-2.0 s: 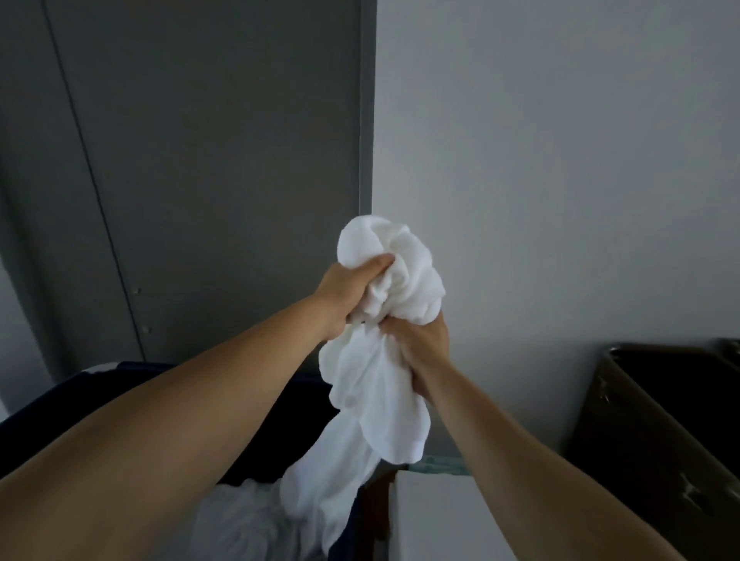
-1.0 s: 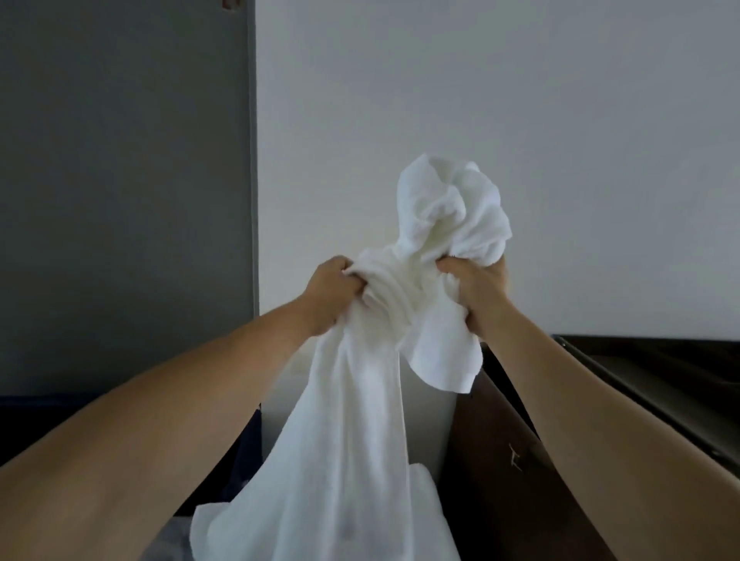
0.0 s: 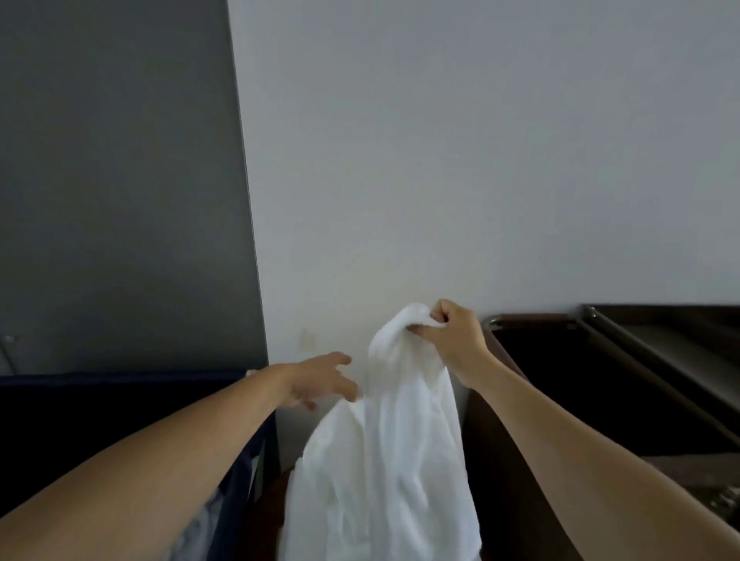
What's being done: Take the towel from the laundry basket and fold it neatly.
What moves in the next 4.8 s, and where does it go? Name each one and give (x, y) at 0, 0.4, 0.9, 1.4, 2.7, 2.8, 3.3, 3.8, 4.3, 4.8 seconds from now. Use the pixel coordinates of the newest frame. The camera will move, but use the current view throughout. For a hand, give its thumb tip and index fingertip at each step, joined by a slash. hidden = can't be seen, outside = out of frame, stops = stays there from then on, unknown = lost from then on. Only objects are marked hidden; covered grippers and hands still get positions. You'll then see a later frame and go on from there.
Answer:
white towel: (393, 451) (400, 419) (401, 409) (371, 423) (378, 395) (362, 379) (386, 413) (405, 381) (403, 398) (411, 423)
left hand: (360, 396)/(355, 367) (386, 298)/(397, 294) (368, 332)/(351, 336) (388, 329)/(375, 322) (369, 233)/(355, 243) (327, 208)/(306, 228) (396, 286)/(389, 295) (391, 267)/(391, 267) (371, 229)/(359, 246) (403, 326)/(402, 331)
right hand: (408, 328)/(442, 328) (424, 299)/(449, 304) (438, 277)/(460, 266) (383, 346)/(386, 333) (417, 372)/(419, 361) (438, 370)/(440, 369) (409, 315)/(410, 301) (447, 200)/(461, 223) (436, 355)/(438, 344) (409, 321)/(419, 312)

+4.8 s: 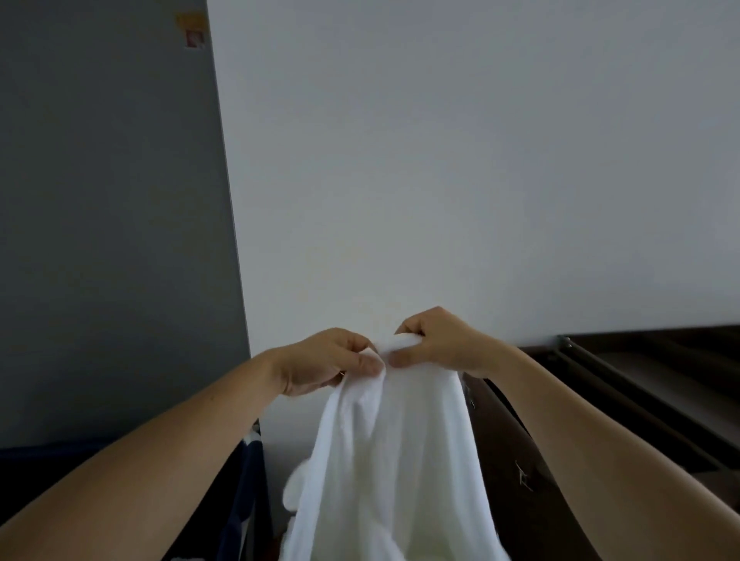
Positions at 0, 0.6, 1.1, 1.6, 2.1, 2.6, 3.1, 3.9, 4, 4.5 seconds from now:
white towel: (393, 463) (415, 452) (338, 466) (362, 455) (367, 442) (365, 497) (358, 513) (376, 446) (391, 408) (400, 336)
left hand: (381, 368)/(381, 373) (398, 356)/(406, 355) (359, 332)/(348, 338) (355, 338)/(348, 341) (322, 323)/(302, 336) (363, 365)/(380, 379) (380, 423)/(373, 352) (402, 326)/(394, 330) (392, 304)/(388, 303) (332, 309)/(336, 319)
right hand: (386, 363)/(395, 355) (400, 336)/(415, 333) (427, 340)/(428, 344) (390, 375)/(377, 390) (429, 332)/(434, 347) (375, 355)/(374, 371) (370, 363)/(364, 376) (417, 298)/(406, 319) (426, 247)/(417, 274) (409, 152)/(418, 178)

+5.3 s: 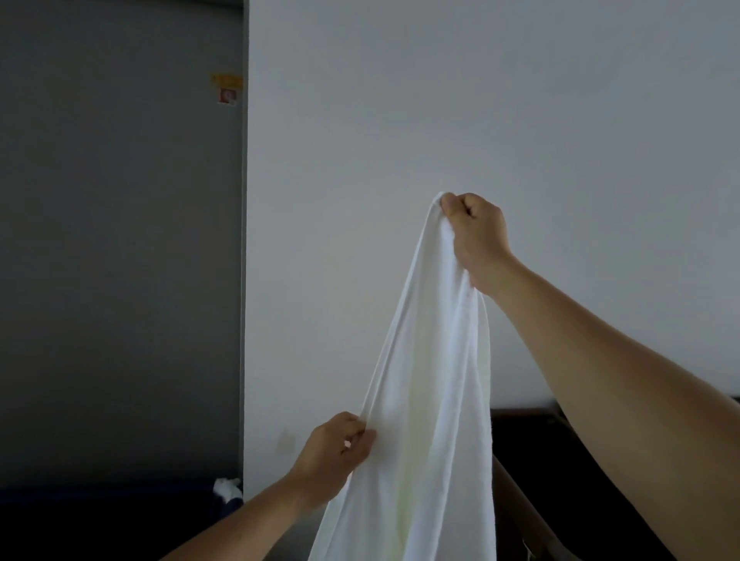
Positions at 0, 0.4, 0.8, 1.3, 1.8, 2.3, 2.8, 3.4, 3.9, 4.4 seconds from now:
white towel: (425, 405) (414, 414) (414, 416) (397, 478) (431, 475) (437, 456) (439, 463) (432, 436) (421, 465) (410, 524)
left hand: (370, 431)/(362, 455) (333, 412)/(343, 425) (316, 390)/(321, 400) (394, 357)/(386, 374) (396, 399)/(393, 414) (357, 437)/(360, 412) (359, 466)/(364, 478) (261, 405)/(266, 407) (289, 375)/(290, 377) (400, 385)/(402, 403)
right hand: (446, 195)/(460, 223) (477, 210)/(493, 236) (494, 221)/(512, 247) (404, 344)/(400, 365) (448, 297)/(456, 323) (474, 263)/(473, 290) (474, 260)/(474, 288) (500, 265)/(499, 291) (512, 299)/(507, 322) (412, 366)/(417, 399)

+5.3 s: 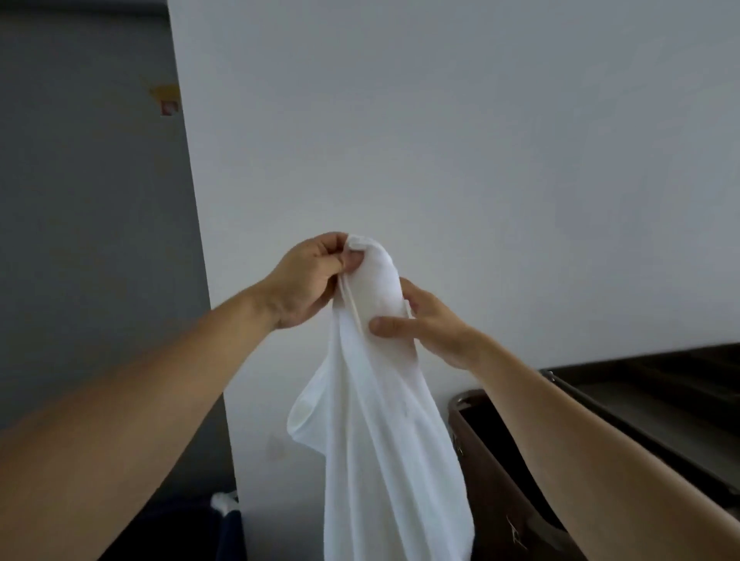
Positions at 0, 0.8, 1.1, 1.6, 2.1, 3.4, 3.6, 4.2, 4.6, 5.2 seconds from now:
white towel: (387, 416) (351, 388) (362, 395) (351, 397) (339, 406) (347, 394) (346, 415) (349, 360) (330, 504) outside
left hand: (357, 257)/(368, 256) (329, 210)/(332, 210) (310, 220)/(317, 219) (304, 233)/(310, 231) (244, 259)/(246, 262) (211, 251)/(213, 252) (222, 267)/(223, 271) (215, 231)/(214, 227) (146, 386)/(148, 383) outside
right hand: (367, 330)/(368, 286) (451, 413)/(465, 399) (432, 417)/(432, 402) (441, 402)/(434, 404) (454, 353)/(462, 373) (458, 225)/(473, 226) (440, 250)/(453, 248) (454, 220)/(468, 222) (474, 333)/(499, 331) (450, 494)/(467, 495)

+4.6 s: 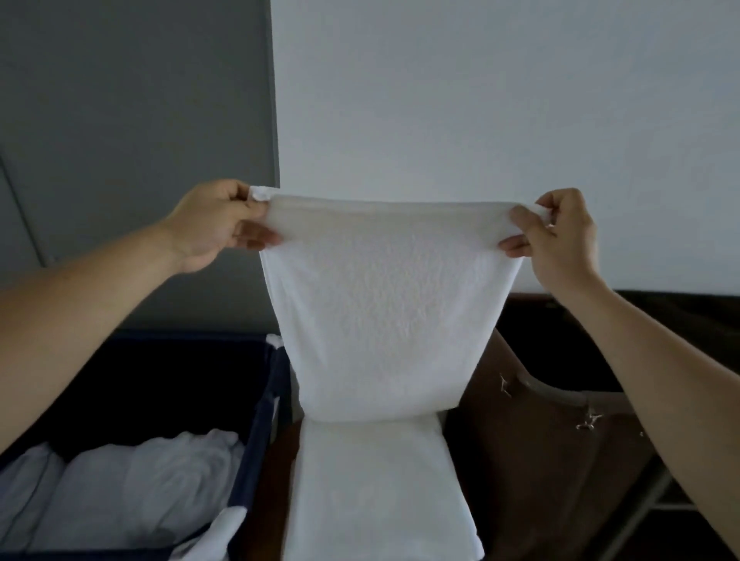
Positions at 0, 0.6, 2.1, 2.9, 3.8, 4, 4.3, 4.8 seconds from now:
white towel: (387, 307) (384, 440) (380, 456) (382, 466) (381, 477) stops
left hand: (265, 209)/(266, 207) (290, 359)/(289, 366) (321, 388)/(320, 392) (318, 458)/(309, 469) (304, 525)/(304, 538) (309, 539)/(304, 554) (313, 515)/(296, 535) (300, 537)/(287, 539)
right hand: (519, 206)/(540, 204) (463, 345)/(476, 348) (426, 399)/(428, 393) (442, 473)/(452, 482) (465, 514)/(474, 531) (468, 515)/(477, 528) (458, 496)/(472, 518) (461, 508)/(474, 529)

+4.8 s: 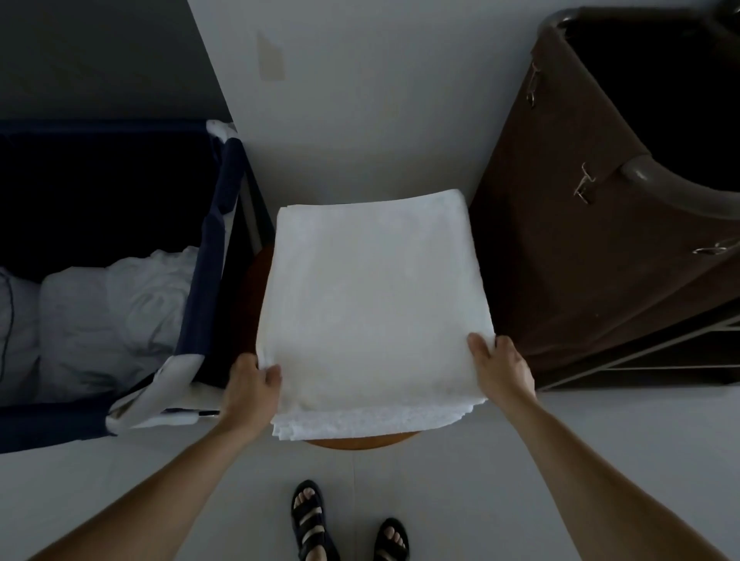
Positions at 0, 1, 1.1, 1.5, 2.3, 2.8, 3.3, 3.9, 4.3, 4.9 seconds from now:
white towel: (375, 303) (430, 268) stops
white towel: (150, 301) (150, 301) (150, 301) (150, 301) (150, 301) (153, 304) (42, 213) outside outside (371, 169)
left hand: (276, 368)/(262, 369) (303, 334)/(285, 292) (252, 322)/(231, 280) (75, 297)/(42, 270) (118, 309)/(108, 297) (114, 305)/(102, 287) (49, 193)/(64, 157) outside unknown
right hand: (473, 334)/(486, 352) (388, 330)/(406, 287) (350, 321)/(365, 274) (138, 283)/(146, 229) (128, 320)/(164, 271) (149, 318)/(165, 300) (71, 161)/(73, 156) unknown

